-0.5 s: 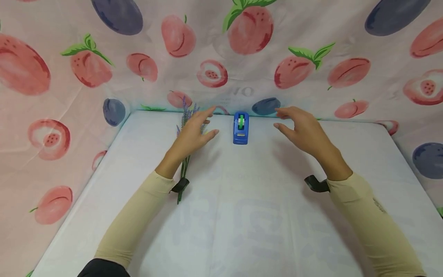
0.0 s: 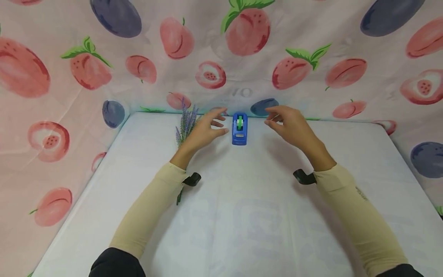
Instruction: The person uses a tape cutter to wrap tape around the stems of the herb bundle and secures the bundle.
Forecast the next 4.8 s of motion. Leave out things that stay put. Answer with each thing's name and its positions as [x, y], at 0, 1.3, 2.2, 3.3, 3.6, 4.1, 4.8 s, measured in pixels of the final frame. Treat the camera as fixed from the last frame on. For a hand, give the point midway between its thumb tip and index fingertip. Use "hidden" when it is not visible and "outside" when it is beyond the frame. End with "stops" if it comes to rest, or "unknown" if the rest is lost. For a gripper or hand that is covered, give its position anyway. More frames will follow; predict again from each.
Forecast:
left hand: [229, 119] [238, 124] stops
right hand: [266, 117] [247, 120] [237, 125] [240, 122] [240, 120] [242, 117] [243, 113]

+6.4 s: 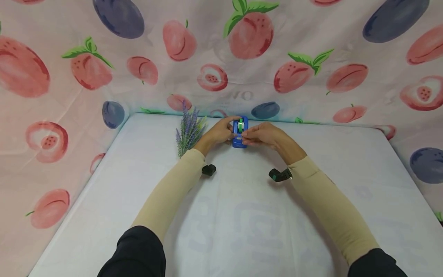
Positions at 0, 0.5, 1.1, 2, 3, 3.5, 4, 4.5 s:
strip of clear tape: [241, 134] [241, 135] [241, 140] [241, 146] [241, 150] [241, 150] stops
right hand: [243, 135] [245, 137] [244, 145] [244, 151] [242, 152] [243, 160] [240, 165] [240, 169]

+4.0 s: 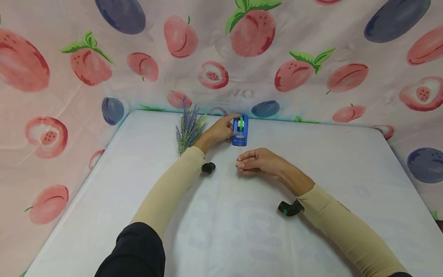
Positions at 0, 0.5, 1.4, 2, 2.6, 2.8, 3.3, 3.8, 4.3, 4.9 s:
artificial lavender bundle: [187, 142] [187, 142] [187, 142] [187, 142] [187, 142] [187, 142] [189, 146] [188, 147] [190, 149] [197, 144]
left hand: [240, 125] [240, 124] [240, 124] [226, 126] [195, 140] [190, 147] [189, 167] [189, 166] [189, 176] [194, 176]
right hand: [240, 163] [240, 167] [241, 173] stops

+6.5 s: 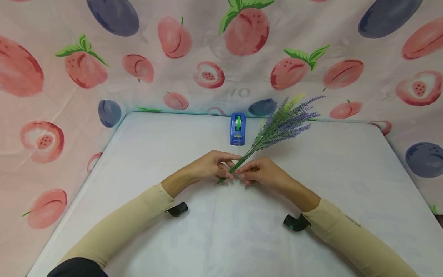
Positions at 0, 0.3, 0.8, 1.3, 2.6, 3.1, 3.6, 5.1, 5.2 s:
artificial lavender bundle: [267, 138] [270, 143] [278, 154] [281, 158] [284, 163] stops
left hand: [237, 166] [237, 168] [236, 169] [235, 169] [234, 168] [233, 166] [234, 163] [231, 159] [232, 159]
right hand: [241, 175] [244, 174] [246, 166] [245, 165] [245, 167] [244, 166] [245, 164] stops

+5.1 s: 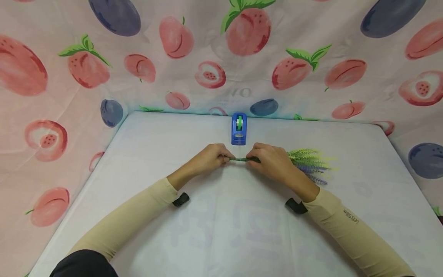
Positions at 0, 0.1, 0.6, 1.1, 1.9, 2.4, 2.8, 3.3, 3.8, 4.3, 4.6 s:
artificial lavender bundle: [288, 162] [288, 162] [288, 159] [287, 157] [286, 154] [287, 154] [287, 152] stops
left hand: [232, 159] [233, 159] [233, 158] [232, 157] [232, 155] [231, 154] [230, 152] stops
right hand: [248, 162] [248, 161] [249, 158] [248, 160] [248, 156] [248, 154] [247, 154] [247, 153] [248, 151] stops

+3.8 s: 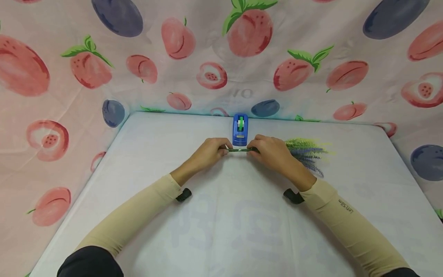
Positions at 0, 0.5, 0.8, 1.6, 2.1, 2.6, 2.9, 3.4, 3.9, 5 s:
artificial lavender bundle: [287, 152] [288, 151] [288, 150] [286, 150] [285, 145] [285, 146] [285, 145] [283, 144] stops
left hand: [231, 151] [230, 151] [230, 149] [230, 148] [231, 147] [229, 146] [229, 144] [228, 144] [231, 142] [236, 138]
right hand: [249, 152] [248, 151] [249, 149] [248, 150] [249, 148] [249, 146] [248, 147] [247, 145] [247, 141] [245, 140]

